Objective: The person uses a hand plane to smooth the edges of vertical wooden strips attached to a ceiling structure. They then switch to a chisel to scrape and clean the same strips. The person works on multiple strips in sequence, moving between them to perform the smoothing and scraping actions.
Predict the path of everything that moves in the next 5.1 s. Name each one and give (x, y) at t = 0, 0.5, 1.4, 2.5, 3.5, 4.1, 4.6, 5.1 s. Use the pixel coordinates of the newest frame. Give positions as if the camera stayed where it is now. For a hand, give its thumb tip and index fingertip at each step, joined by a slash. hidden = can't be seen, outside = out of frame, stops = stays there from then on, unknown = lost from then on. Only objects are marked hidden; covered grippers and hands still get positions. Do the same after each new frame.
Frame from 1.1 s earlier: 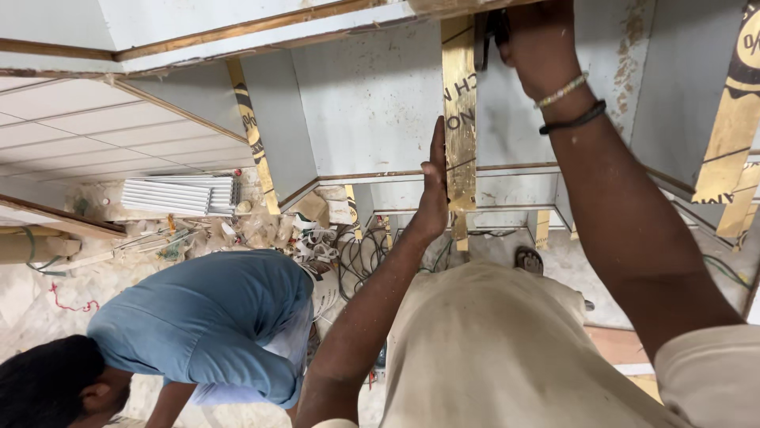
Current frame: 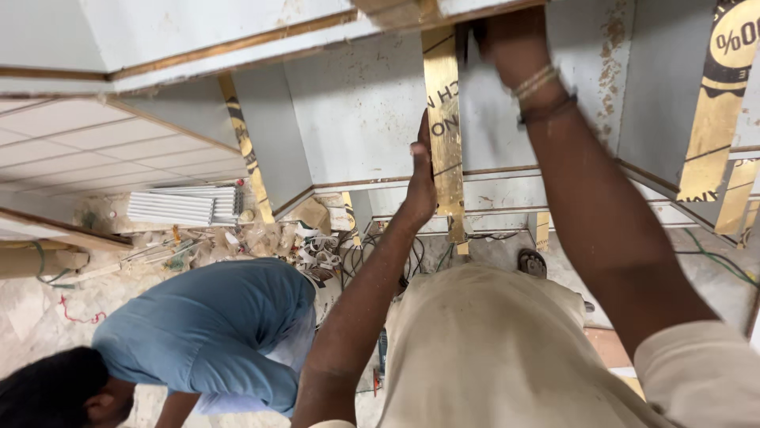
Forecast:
metal hand plane with red knob: (469, 40) (541, 126) (467, 235) (476, 105) (472, 86) (531, 194) (475, 229) (472, 185)
left hand: (421, 143)/(427, 108) (462, 169)/(464, 154) (403, 131)/(422, 91) (412, 134)/(429, 99) (414, 125)/(427, 92) (451, 194)/(455, 190) (416, 145)/(426, 104) (405, 138)/(415, 104)
right hand: (479, 26)/(482, 24) (572, 124)/(557, 142) (478, 244)/(477, 250) (493, 108)/(491, 127) (489, 66)/(489, 79) (557, 198)/(541, 203) (484, 243)/(485, 245) (484, 208)/(487, 209)

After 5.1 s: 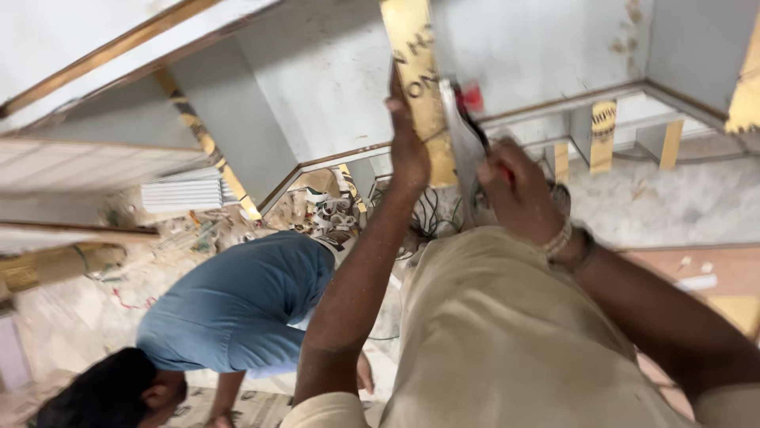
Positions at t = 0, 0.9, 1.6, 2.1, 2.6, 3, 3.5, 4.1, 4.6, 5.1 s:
metal hand plane with red knob: (467, 149) (525, 137) (491, 45) (488, 78) (489, 72) outside outside outside outside outside
left hand: (387, 107)/(394, 64) (420, 128)/(418, 130) (438, 96)/(434, 42) (433, 96)/(421, 47) (419, 49)/outside (418, 57)/(411, 7) (452, 54)/(419, 5) (446, 54)/(415, 5) (448, 85)/(416, 23) (441, 82)/(414, 18)
right hand: (482, 173)/(486, 173) (559, 137)/(536, 151) (501, 47)/(497, 44) (502, 63)/(499, 71) (503, 68)/(500, 75) outside outside outside outside outside

